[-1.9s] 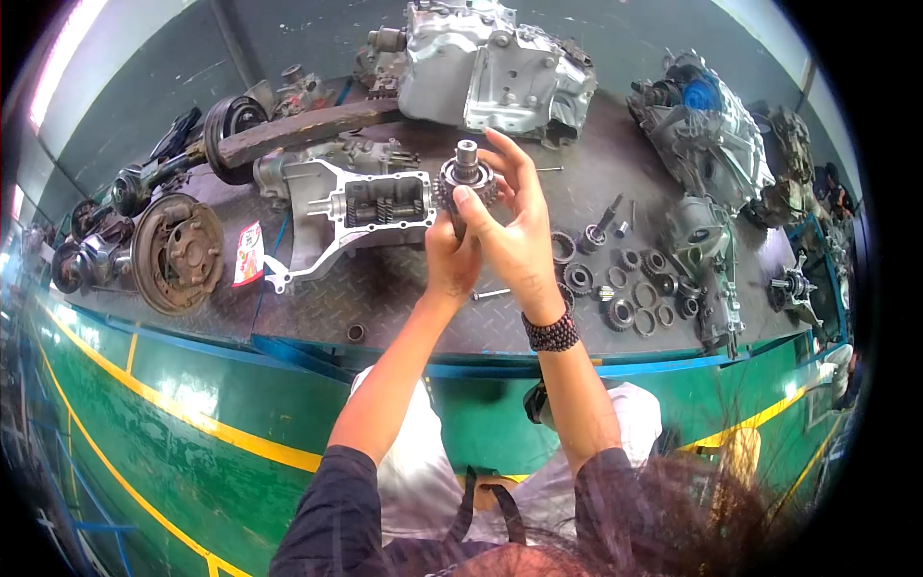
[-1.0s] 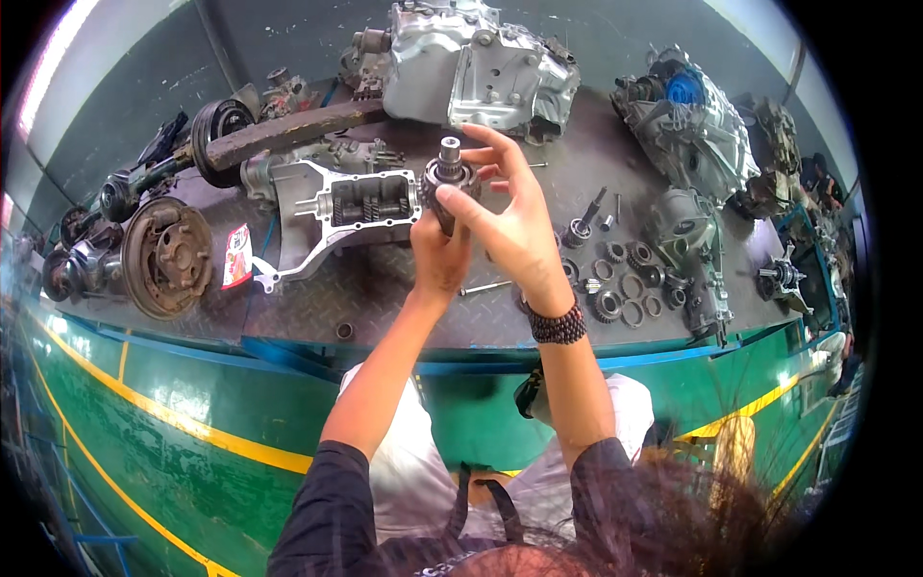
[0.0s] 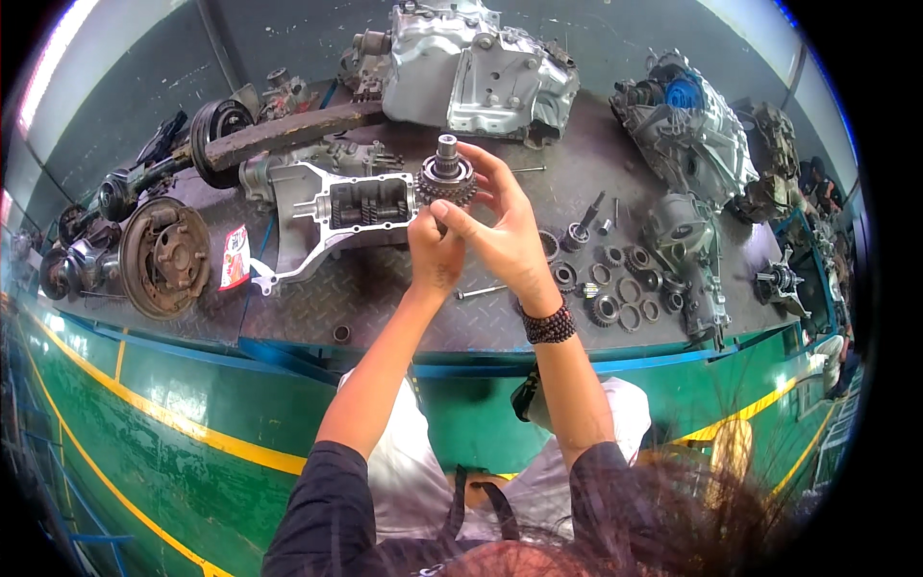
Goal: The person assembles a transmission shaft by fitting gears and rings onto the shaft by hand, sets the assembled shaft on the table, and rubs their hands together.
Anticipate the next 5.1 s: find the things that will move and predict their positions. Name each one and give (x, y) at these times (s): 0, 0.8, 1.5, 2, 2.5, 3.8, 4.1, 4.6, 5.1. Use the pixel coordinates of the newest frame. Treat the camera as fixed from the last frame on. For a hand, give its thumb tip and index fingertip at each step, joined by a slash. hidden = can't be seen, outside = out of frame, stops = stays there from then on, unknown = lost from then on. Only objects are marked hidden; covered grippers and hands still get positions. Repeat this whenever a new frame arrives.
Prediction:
steel transmission shaft with gear: (447, 177) (446, 185) (452, 187) (423, 181) (411, 190) (439, 193) (440, 199) (448, 194) (433, 189)
dark metal ring: (447, 170) (445, 177) (455, 180) (475, 164) (574, 213) hidden (591, 260) stops
toothed brass synchronizer ring: hidden hidden hidden hidden (508, 248) (509, 160) (481, 119) (483, 179) (458, 177)
left hand: (463, 199)/(460, 203) (466, 205)/(461, 196) (472, 207)/(467, 199) (449, 214)/(436, 222) (446, 205)/(446, 226) (465, 211)/(463, 214) (468, 216)/(462, 218) (466, 216)/(463, 210) (462, 220)/(457, 212)
right hand: (439, 207)/(461, 143) (440, 213)/(459, 152) (451, 201)/(466, 154) (434, 175)/(448, 137) (561, 213)/(572, 201) (529, 143)/(496, 136) (480, 137)/(454, 112) (448, 211)/(446, 153) (426, 198)/(434, 162)

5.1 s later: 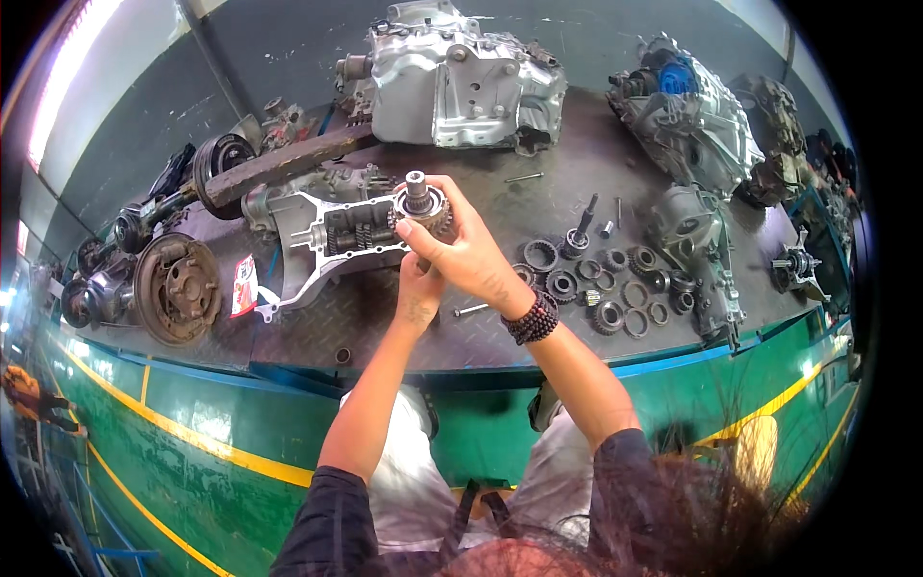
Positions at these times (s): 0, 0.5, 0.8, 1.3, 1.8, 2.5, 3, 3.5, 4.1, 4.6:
steel transmission shaft with gear: (420, 211) (411, 214) (398, 215) (393, 217) (391, 216) (385, 216) (403, 218) (459, 222) (450, 222) (430, 217)
toothed brass synchronizer ring: (420, 203) (453, 157) (517, 154) (512, 260) (517, 275) stops
thin metal ring: (606, 280) (606, 280) (606, 280) (606, 280) (606, 281) (606, 282) (607, 243) (497, 170) (441, 211) (436, 207)
left hand: (449, 240)/(448, 231) (442, 237)/(445, 253) (442, 231)/(438, 258) (436, 231)/(428, 264) (432, 230)/(424, 264) (429, 229)/(424, 266) (440, 232)/(431, 269) (480, 247)/(472, 262) (470, 246)/(466, 258) (457, 244)/(456, 254)
right hand: (399, 225)/(409, 186) (423, 167)/(428, 137) (498, 166)/(498, 141) (508, 255)/(513, 242) (590, 270)/(594, 265) (602, 291)/(611, 279) (614, 229)/(604, 238) (517, 186)/(510, 137) (462, 224)/(454, 160) (443, 237)/(438, 170)

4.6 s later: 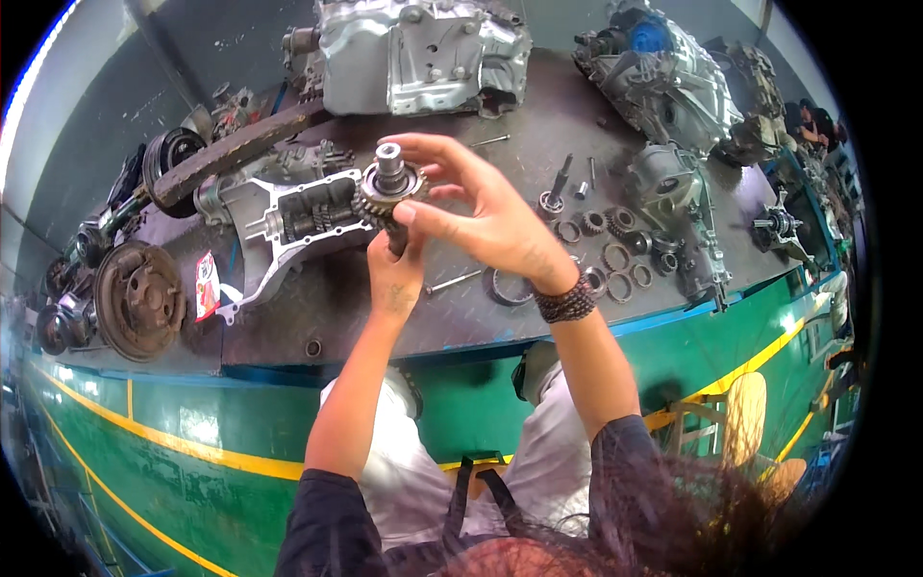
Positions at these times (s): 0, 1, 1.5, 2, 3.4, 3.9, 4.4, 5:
steel transmission shaft with gear: (391, 190) (363, 192) (343, 195) (357, 194) (356, 187) (414, 182) (413, 179) (394, 176)
dark metal ring: (568, 231) (568, 231) (568, 231) hidden (590, 208) (425, 116) (392, 174) (392, 168)
thin metal ring: (391, 180) (376, 177) (410, 157) (577, 209) (598, 238) stops
left hand: (422, 216)/(423, 227) (401, 219)/(404, 223) (392, 217)/(394, 238) (403, 205)/(403, 238) (399, 198)/(401, 238) (437, 203)/(433, 231) (436, 205)/(434, 228) (421, 203)/(424, 226)
right hand: (405, 213)/(394, 138) (385, 197)/(381, 145) (369, 200)/(377, 112) (558, 212)/(575, 191) (593, 197)/(586, 179) (469, 118)/(456, 63) (414, 192)/(391, 114) (455, 158)/(443, 103)

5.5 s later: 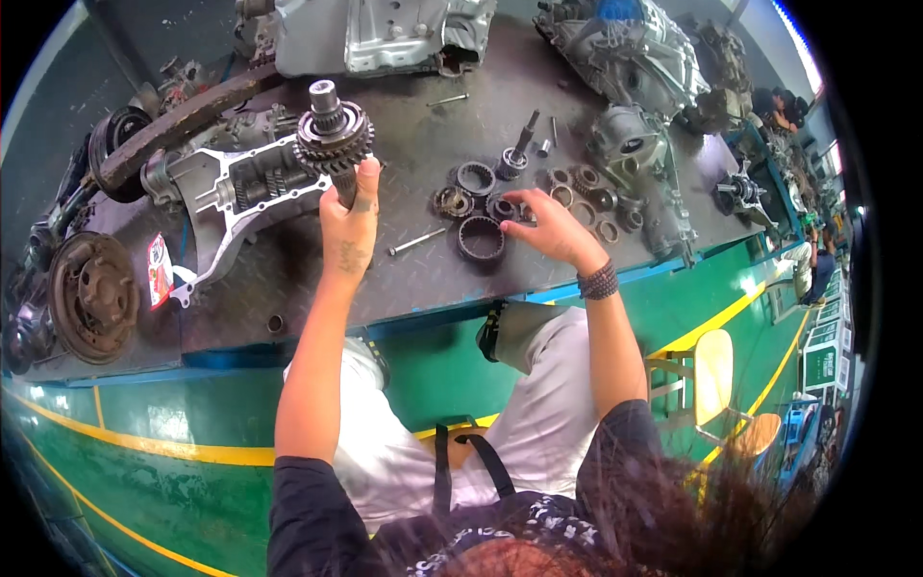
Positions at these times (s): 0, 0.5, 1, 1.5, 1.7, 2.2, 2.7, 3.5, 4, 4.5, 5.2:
steel transmission shaft with gear: (333, 134) (338, 134) (368, 134) (393, 133) (390, 137) (404, 137) (379, 142) (360, 131) (366, 131) (367, 142) (370, 133)
dark metal ring: (330, 123) (339, 122) (368, 123) (388, 122) hidden hidden hidden (352, 122) (358, 120) stops
dark notched synchronizer hub: (502, 206) (505, 203) (501, 141) (371, 67) (361, 95) (378, 107) (332, 113) (397, 6) (313, 59) (309, 109) (299, 27)
left hand: (371, 156)/(369, 190) (374, 157)/(374, 190) (394, 162)/(396, 182) (405, 163)/(404, 161) (407, 161)/(405, 161) (417, 163)/(410, 166) (396, 162)/(398, 171) (384, 154)/(382, 192) (388, 157)/(382, 190) (387, 161)/(391, 180) (391, 162)/(386, 188)
right hand: (509, 221)/(510, 193) (510, 219)/(505, 176) (540, 115)/(468, 121) (375, 87)/(369, 38) (371, 123)/(366, 47) (365, 126)/(356, 64) (325, 158)/(323, 61) outside (331, 59)/(385, 43) (323, 131)/(350, 43) (324, 49)/outside

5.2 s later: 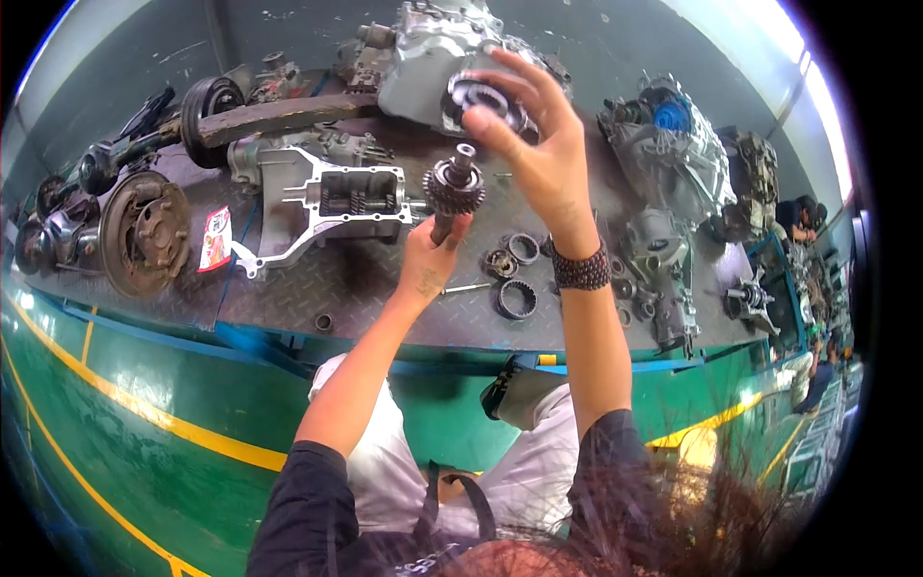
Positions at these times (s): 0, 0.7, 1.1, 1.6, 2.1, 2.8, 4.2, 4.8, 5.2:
steel transmission shaft with gear: (454, 185) (421, 177) (428, 177) (434, 177) (453, 186) (465, 184) (459, 185) stops
dark metal ring: (457, 176) (421, 165) (428, 167) (434, 167) (456, 178) (469, 176) hidden (462, 167) hidden
dark notched synchronizer hub: (487, 107) (547, 271) hidden hidden hidden (544, 272) stops
thick splined hub gear: (505, 265) (505, 265) (505, 265) (500, 265) (507, 250) (518, 132) (459, 157) (473, 103) (450, 156)
left hand: (467, 213)/(454, 234) (449, 203)/(438, 234) (453, 206)/(443, 232) (456, 206)/(445, 237) (468, 212)/(454, 240) (475, 212)/(462, 230) (472, 209)/(462, 227) stops
right hand: (470, 116)/(499, 54) (536, 279)/(554, 241) (501, 272)/(514, 243) (497, 284)/(506, 248) (505, 264)/(507, 233) (564, 122)/(510, 99) (464, 180)/(454, 125) (479, 113)/(510, 97) (454, 177)/(469, 119)

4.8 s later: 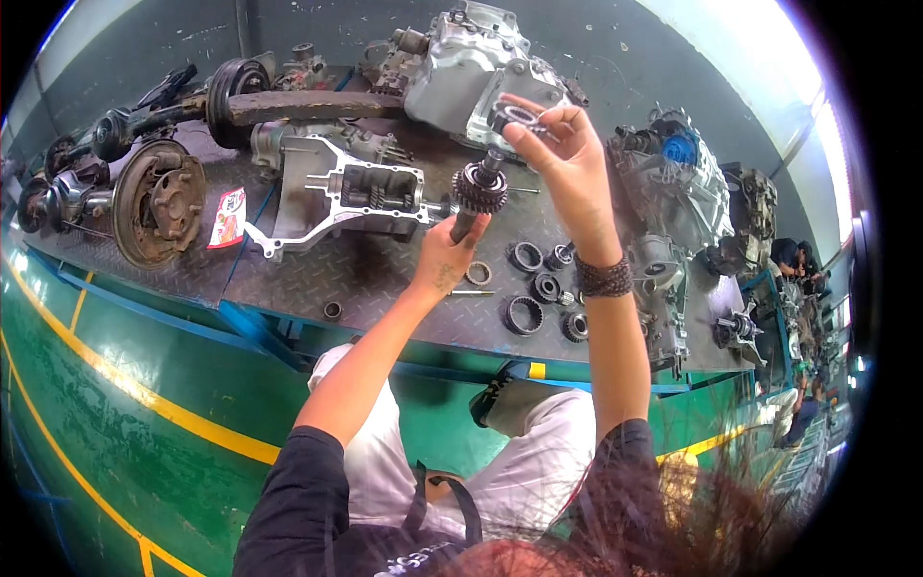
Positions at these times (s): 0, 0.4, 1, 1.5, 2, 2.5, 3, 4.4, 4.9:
steel transmission shaft with gear: (480, 186) (476, 191) (478, 193) (476, 197) (452, 188) (474, 191) (450, 199) (408, 193) (411, 194)
thick splined hub gear: (518, 118) (490, 163) (488, 171) (489, 173) (474, 167) (484, 167) (455, 171) (398, 165) (403, 164)
left hand: (488, 213)/(466, 240) (488, 213)/(471, 235) (488, 214)/(471, 237) (485, 219)/(480, 235) (463, 210)/(457, 232) (461, 205)/(466, 241) (442, 212)/(448, 249) (416, 217)/(429, 242) (417, 219)/(433, 247)
right hand: (516, 128)/(543, 118) (485, 183)/(502, 133) (497, 179)/(490, 138) (509, 173)/(485, 143) (474, 176)/(485, 140) (538, 195)/(529, 162) (605, 272)/(600, 265) (682, 332)/(697, 330) (682, 336)/(699, 333)

